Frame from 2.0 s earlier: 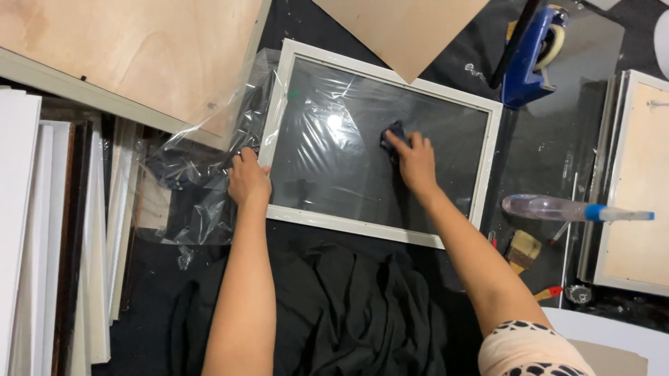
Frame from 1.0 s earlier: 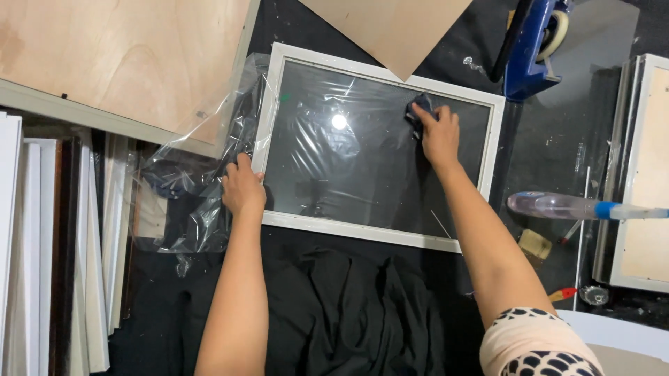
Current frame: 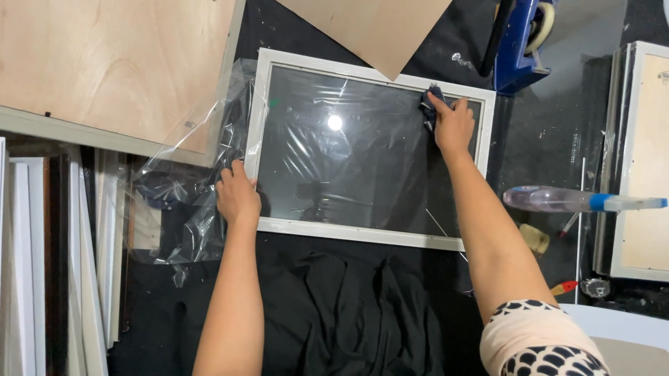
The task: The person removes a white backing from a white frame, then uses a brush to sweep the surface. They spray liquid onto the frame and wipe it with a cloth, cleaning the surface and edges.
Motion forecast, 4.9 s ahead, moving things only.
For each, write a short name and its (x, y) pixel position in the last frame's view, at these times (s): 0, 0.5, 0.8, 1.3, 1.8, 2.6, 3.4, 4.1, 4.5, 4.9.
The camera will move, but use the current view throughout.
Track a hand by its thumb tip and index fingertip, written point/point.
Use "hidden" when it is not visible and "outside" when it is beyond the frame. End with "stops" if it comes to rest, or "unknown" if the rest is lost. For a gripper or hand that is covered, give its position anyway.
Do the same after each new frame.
dark blue cloth: (432, 106) (423, 214) (446, 135) (440, 166) (465, 117) (450, 190) (390, 210) (452, 222) (465, 243) (473, 256)
left hand: (252, 179)/(239, 167) (252, 178)/(239, 168) (252, 179)/(240, 170) (250, 178)/(240, 173) (251, 176)/(241, 172) (252, 181)/(240, 177) (306, 251)/(293, 234) (302, 268)/(302, 257) (286, 331)/(291, 328) outside/(432, 365)
right hand: (441, 110)/(428, 96) (432, 218)/(418, 205) (453, 138)/(446, 122) (447, 170)/(447, 151) (477, 109)/(479, 99) (459, 186)/(469, 175) (391, 216)/(378, 206) (462, 220)/(457, 205) (477, 239)/(489, 227) (493, 257)/(505, 243)

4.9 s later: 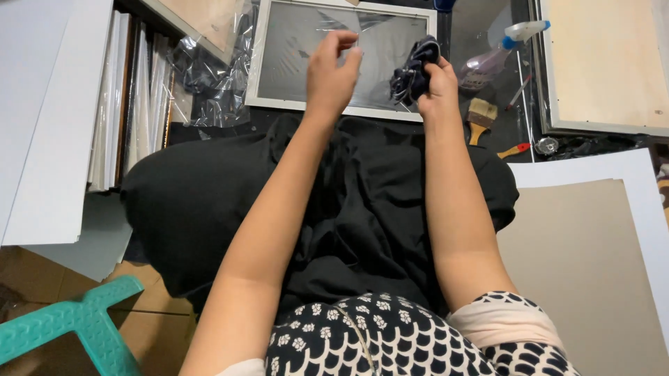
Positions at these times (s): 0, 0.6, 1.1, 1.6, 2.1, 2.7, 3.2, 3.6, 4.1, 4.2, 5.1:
dark blue cloth: (413, 73) (339, 81) (358, 92) (411, 95) (410, 98) (403, 44) (411, 78) (416, 62) (404, 51) (402, 64) (412, 24)
left hand: (354, 54)/(354, 43) (341, 91)/(337, 72) (371, 105)/(371, 101) (416, 113)/(418, 109) (420, 114)/(418, 115) (409, 53)/(409, 53) (414, 92)/(418, 90) (422, 67)/(423, 67) (407, 62)/(412, 55) (408, 76)/(413, 71) (421, 25)/(422, 25)
right hand: (425, 66)/(431, 54) (454, 74)/(452, 60) (451, 75)/(449, 70) (442, 97)/(445, 95) (435, 112)/(434, 110) (425, 101)/(433, 91) (427, 104)/(430, 97) (428, 101)/(433, 94) (422, 96)/(434, 85) (423, 100)/(430, 90) (423, 94)/(429, 90)

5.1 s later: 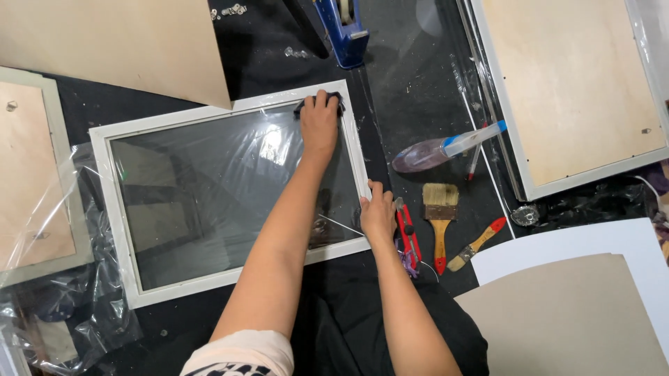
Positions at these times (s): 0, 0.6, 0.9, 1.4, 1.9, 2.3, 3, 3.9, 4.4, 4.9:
dark blue cloth: (320, 106) (319, 109) (322, 125) (328, 137) (336, 179) (338, 185) (343, 211) (340, 201) (341, 218) (304, 223)
left hand: (332, 102)/(333, 104) (333, 112)/(334, 114) (337, 132)/(339, 129) (337, 142)/(342, 133) (347, 188)/(353, 177) (349, 192)/(355, 183) (357, 216)/(361, 213) (351, 204)/(350, 205) (346, 229)/(348, 231) (314, 232)/(317, 235)

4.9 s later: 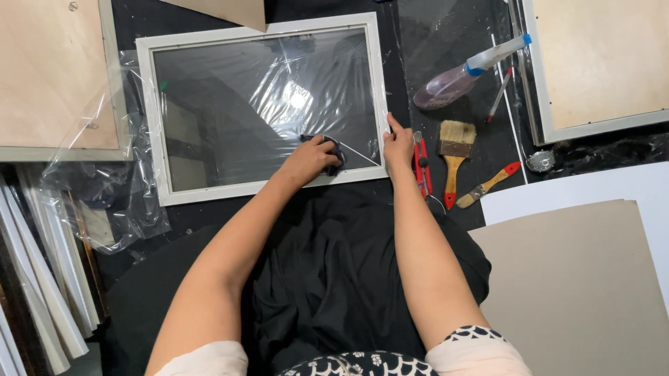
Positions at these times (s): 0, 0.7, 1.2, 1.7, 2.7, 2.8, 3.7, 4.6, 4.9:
dark blue cloth: (325, 151) (335, 149) (301, 162) (317, 156) (177, 167) (174, 168) (184, 125) (186, 69) (233, 62)
left hand: (333, 161)/(335, 164) (341, 159)/(341, 161) (310, 169)/(312, 172) (322, 166)/(325, 168) (174, 184)/(183, 186) (171, 187)/(180, 186) (176, 113)/(175, 114) (210, 64)/(195, 55) (257, 55)/(246, 47)

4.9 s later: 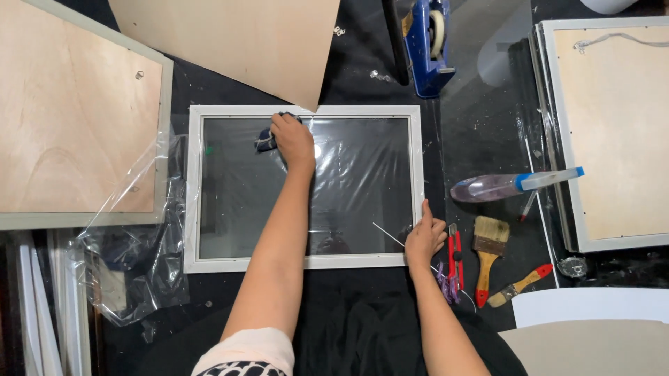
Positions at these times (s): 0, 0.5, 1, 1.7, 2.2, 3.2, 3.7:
dark blue cloth: (274, 134) (330, 133) (386, 130) (240, 141) (323, 151) (199, 174) (360, 182)
left hand: (297, 129)/(289, 123) (347, 122)/(349, 124) (407, 125)/(406, 127) (240, 145)/(240, 138) (324, 161)/(321, 148) (197, 180)/(198, 174) (357, 194)/(356, 174)

